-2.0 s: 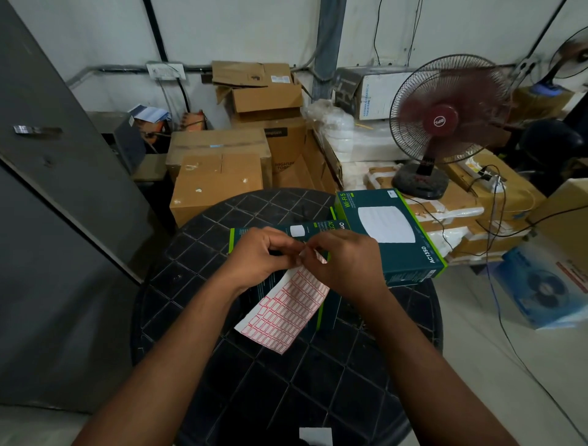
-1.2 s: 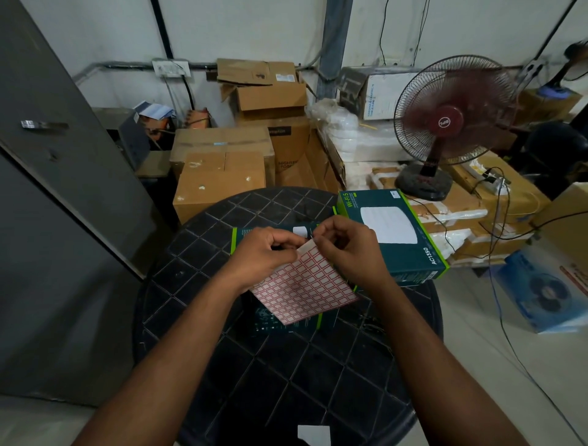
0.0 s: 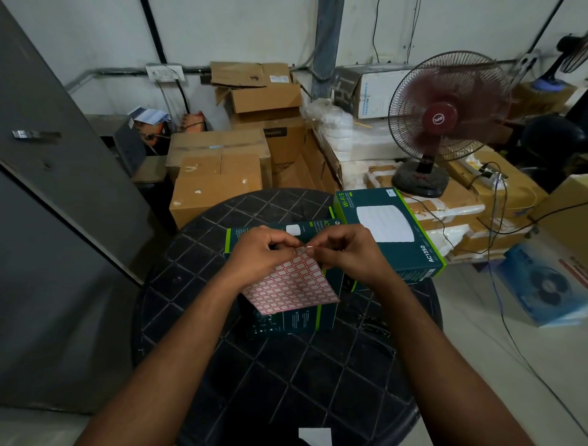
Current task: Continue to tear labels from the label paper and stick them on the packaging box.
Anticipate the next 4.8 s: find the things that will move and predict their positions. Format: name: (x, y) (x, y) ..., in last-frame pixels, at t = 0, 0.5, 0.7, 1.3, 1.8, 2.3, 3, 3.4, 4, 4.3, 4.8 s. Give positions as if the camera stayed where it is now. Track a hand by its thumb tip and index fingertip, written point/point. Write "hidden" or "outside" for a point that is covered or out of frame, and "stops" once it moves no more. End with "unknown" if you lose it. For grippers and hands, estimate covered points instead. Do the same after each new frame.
red and white label sheet: (291, 284) (294, 284) (322, 316) (363, 350) (370, 324) (366, 313) (355, 323) stops
green Omada packaging box: (280, 273) (280, 273) (294, 270) (298, 266) (300, 268) (304, 268) (296, 278) (288, 280) (288, 283) stops
small red and white label sticker: hidden hidden hidden (383, 323) hidden hidden (322, 273) (315, 277) (314, 285) (316, 288) (313, 282)
left hand: (298, 249)/(305, 244) (301, 251)/(310, 245) (301, 250)/(302, 232) (311, 274)/(297, 225) (316, 279)/(295, 242) (317, 286)/(294, 244) (318, 275)/(315, 277) (313, 278)/(313, 279) (313, 281)/(312, 284) (310, 286)/(311, 289) (308, 277)/(307, 275)
right hand: (310, 248)/(309, 248) (317, 264)/(315, 264) (347, 295)/(346, 298) (371, 325)/(371, 324) (364, 342)/(366, 342) (359, 323)/(359, 323) (320, 275)/(325, 267) (311, 282)/(318, 277) (312, 285)/(316, 282) (324, 275)/(314, 285) (318, 278)/(314, 280)

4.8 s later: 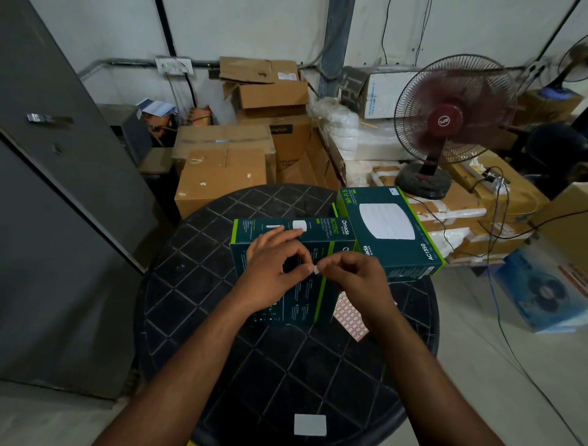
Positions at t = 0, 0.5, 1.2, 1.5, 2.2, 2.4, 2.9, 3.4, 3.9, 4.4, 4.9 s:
small red and white label sticker: (316, 269) hidden hidden hidden (294, 240) (295, 243) (296, 244) (301, 243) (300, 238) stops
left hand: (311, 264)/(310, 262) (282, 269)/(282, 233) (276, 258)/(285, 234) (285, 247)/(288, 235) (286, 243)/(288, 240) (289, 246)/(291, 241) (291, 248)/(291, 239) (297, 247)/(296, 239) (274, 245)/(277, 233) (240, 244)/(240, 232) (235, 244)/(237, 237)
right hand: (321, 265)/(317, 267) (307, 228)/(310, 230) (304, 233)/(305, 234) (303, 239)/(305, 240) (300, 243)/(300, 238) (299, 247)/(301, 244) (304, 244)/(302, 244) (307, 242)/(308, 241) (314, 242)/(314, 235) (342, 240)/(342, 231) (348, 241)/(348, 233)

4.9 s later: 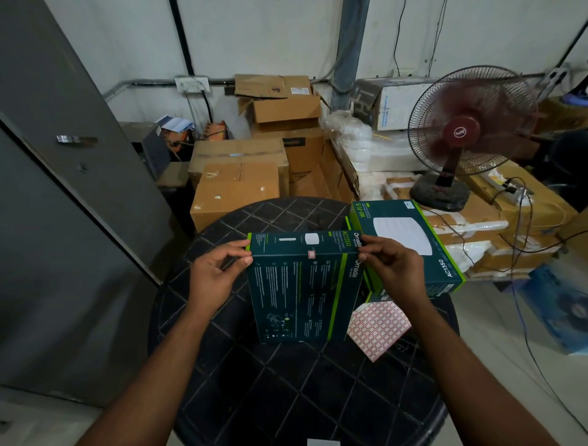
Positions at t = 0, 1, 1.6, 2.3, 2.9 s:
green Omada packaging box: (302, 283) (304, 288) (302, 284) (282, 289) (389, 248)
left hand: (248, 261)/(250, 255) (238, 257)/(244, 250) (257, 290)/(249, 274) (256, 326)/(245, 273) (365, 274)/(361, 241)
right hand: (362, 259)/(361, 251) (360, 256)/(361, 243) (349, 299)/(361, 293) (312, 325)/(318, 286) (411, 273)/(418, 248)

